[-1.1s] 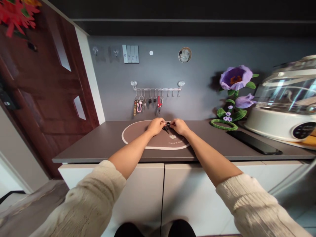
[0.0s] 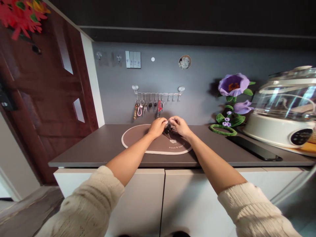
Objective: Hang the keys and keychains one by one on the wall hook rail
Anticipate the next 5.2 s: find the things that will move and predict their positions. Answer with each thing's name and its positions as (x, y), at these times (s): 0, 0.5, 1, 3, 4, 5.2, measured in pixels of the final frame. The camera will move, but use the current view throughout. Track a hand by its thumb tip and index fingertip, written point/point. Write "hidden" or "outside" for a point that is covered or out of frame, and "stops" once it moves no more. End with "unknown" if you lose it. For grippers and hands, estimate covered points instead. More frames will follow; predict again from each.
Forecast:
black keys with brown leather strap: (168, 129) (167, 128) (168, 125) (169, 110) stops
bunch of metal keys on ring: (170, 129) (170, 129) (170, 129) (170, 129) (169, 128) (167, 122)
right hand: (170, 120)/(169, 121) (168, 120)/(169, 123) (170, 118)/(170, 120) (171, 104)/(171, 105) (172, 130)/(171, 129) (172, 116)/(171, 119)

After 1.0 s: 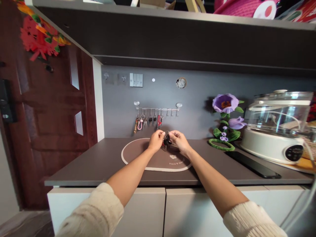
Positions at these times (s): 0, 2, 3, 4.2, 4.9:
black keys with brown leather strap: (167, 140) (167, 125) stops
bunch of metal keys on ring: (169, 143) (169, 143) (168, 143) (166, 137) (165, 137)
left hand: (164, 133)/(165, 134) (160, 135)/(161, 138) (162, 140)/(163, 141) (163, 138)/(164, 139) (162, 134)/(163, 136)
right hand: (169, 133)/(169, 135) (169, 119)/(169, 120) (171, 145)/(170, 143) (170, 131)/(170, 133) (169, 136)/(169, 138)

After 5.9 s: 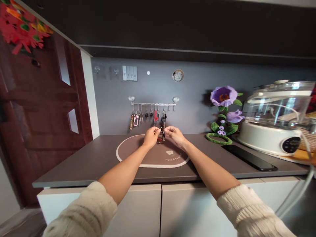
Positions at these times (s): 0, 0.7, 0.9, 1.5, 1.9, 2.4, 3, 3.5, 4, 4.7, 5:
bunch of metal keys on ring: (162, 134) (172, 118) (171, 117) (170, 118) stops
key with orange-red tag: (160, 141) (160, 141) (160, 141) (160, 141) (160, 141) (160, 141) (160, 141) (156, 138) (155, 137) (155, 134) (155, 134)
left hand: (160, 130)/(161, 132) (156, 132)/(157, 136) (154, 132)/(155, 135) (153, 132)/(154, 134) (152, 132)/(153, 134) (150, 132)/(152, 133) (150, 134)/(152, 135) (150, 136)/(152, 136) (154, 137)/(154, 138) (152, 131)/(154, 132) (153, 129)/(155, 129)
right hand: (164, 130)/(166, 131) (174, 111)/(173, 112) (174, 110)/(172, 111) (172, 112)/(171, 113) (172, 114)/(171, 114) (173, 118)/(172, 118) (160, 133)/(160, 135) (155, 138)/(157, 140) (155, 138)/(156, 138) (157, 137)/(157, 134) (157, 134)/(156, 132)

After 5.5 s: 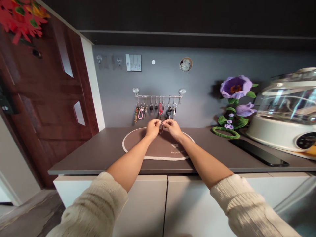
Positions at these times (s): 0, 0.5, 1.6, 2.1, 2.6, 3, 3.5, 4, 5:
keys with brown-gold pendant: (137, 114) (137, 114) (137, 114) (137, 114) (137, 114) (137, 114) (137, 114) (138, 110) (142, 93)
pink loop keychain: (141, 113) (141, 113) (141, 113) (141, 113) (141, 113) (141, 113) (141, 113) (143, 112) (149, 103)
black keys with brown leather strap: (168, 112) (168, 112) (168, 112) (168, 112) (168, 112) (168, 112) (168, 112) (170, 110) (170, 102)
bunch of metal keys on ring: (174, 110) (174, 110) (174, 110) (174, 110) (174, 110) (174, 110) (174, 110) (175, 110) (176, 96)
key with orange-red tag: (161, 126) (172, 122) (181, 108) (180, 110) (179, 109) (179, 109) (179, 109) (179, 108) (180, 95)
left hand: (160, 122)/(162, 122) (162, 126)/(163, 127) (162, 130)/(164, 132) (162, 129)/(163, 130) (162, 127)/(153, 105) (150, 154)/(137, 124) (143, 131)/(135, 115) (148, 110)/(141, 107) (153, 97)/(146, 95)
right hand: (162, 123)/(163, 124) (173, 117)/(173, 120) (182, 106)/(181, 106) (181, 110)/(182, 109) (177, 118)/(180, 108) (170, 146)/(181, 121) (175, 126)/(179, 116) (167, 112)/(178, 105) (170, 96)/(178, 92)

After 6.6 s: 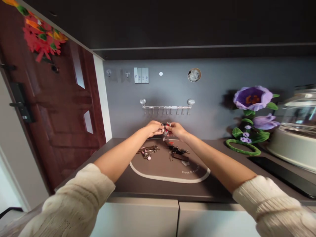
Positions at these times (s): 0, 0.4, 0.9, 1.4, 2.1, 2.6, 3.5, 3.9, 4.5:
keys with brown-gold pendant: (147, 149) (147, 149) (147, 149) (147, 149) (147, 149) (149, 148) (152, 147) (151, 142) (153, 141)
keys with red strap: (167, 129) (167, 150) stops
left hand: (167, 126)/(165, 126) (162, 143)/(160, 139) (146, 127)/(143, 146) (146, 134)/(141, 151) (151, 137)/(152, 138) (156, 149)/(157, 145) (152, 138)/(153, 141) (149, 134)/(151, 137) (152, 134)/(153, 136)
right hand: (164, 126)/(166, 127) (170, 148)/(170, 144) (185, 125)/(186, 145) (186, 131)/(188, 151) (160, 135)/(159, 135) (161, 141)/(159, 142) (160, 141)/(157, 141) (156, 138)/(155, 138) (157, 133)/(158, 135)

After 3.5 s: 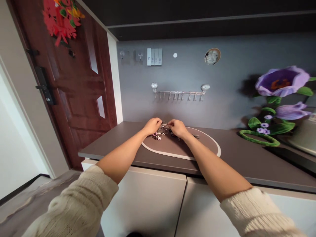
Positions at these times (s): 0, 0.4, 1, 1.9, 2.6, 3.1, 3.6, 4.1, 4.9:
keys with brown-gold pendant: (162, 128) (162, 124) (164, 122) (163, 122) (158, 111) (153, 104) (154, 107) stops
left hand: (162, 122)/(163, 126) (160, 118)/(161, 121) (162, 118)/(163, 120) (165, 117)/(165, 120) (151, 109)/(152, 114) (147, 115)/(147, 118) (148, 114)/(148, 117) (150, 117)/(151, 118) (159, 126)/(160, 128)
right hand: (170, 126)/(167, 126) (166, 122)/(165, 123) (168, 117)/(168, 119) (167, 118)/(168, 120) (163, 103)/(165, 106) (159, 97)/(158, 98) (158, 99)/(157, 101) (162, 105)/(161, 105) (167, 131)/(167, 132)

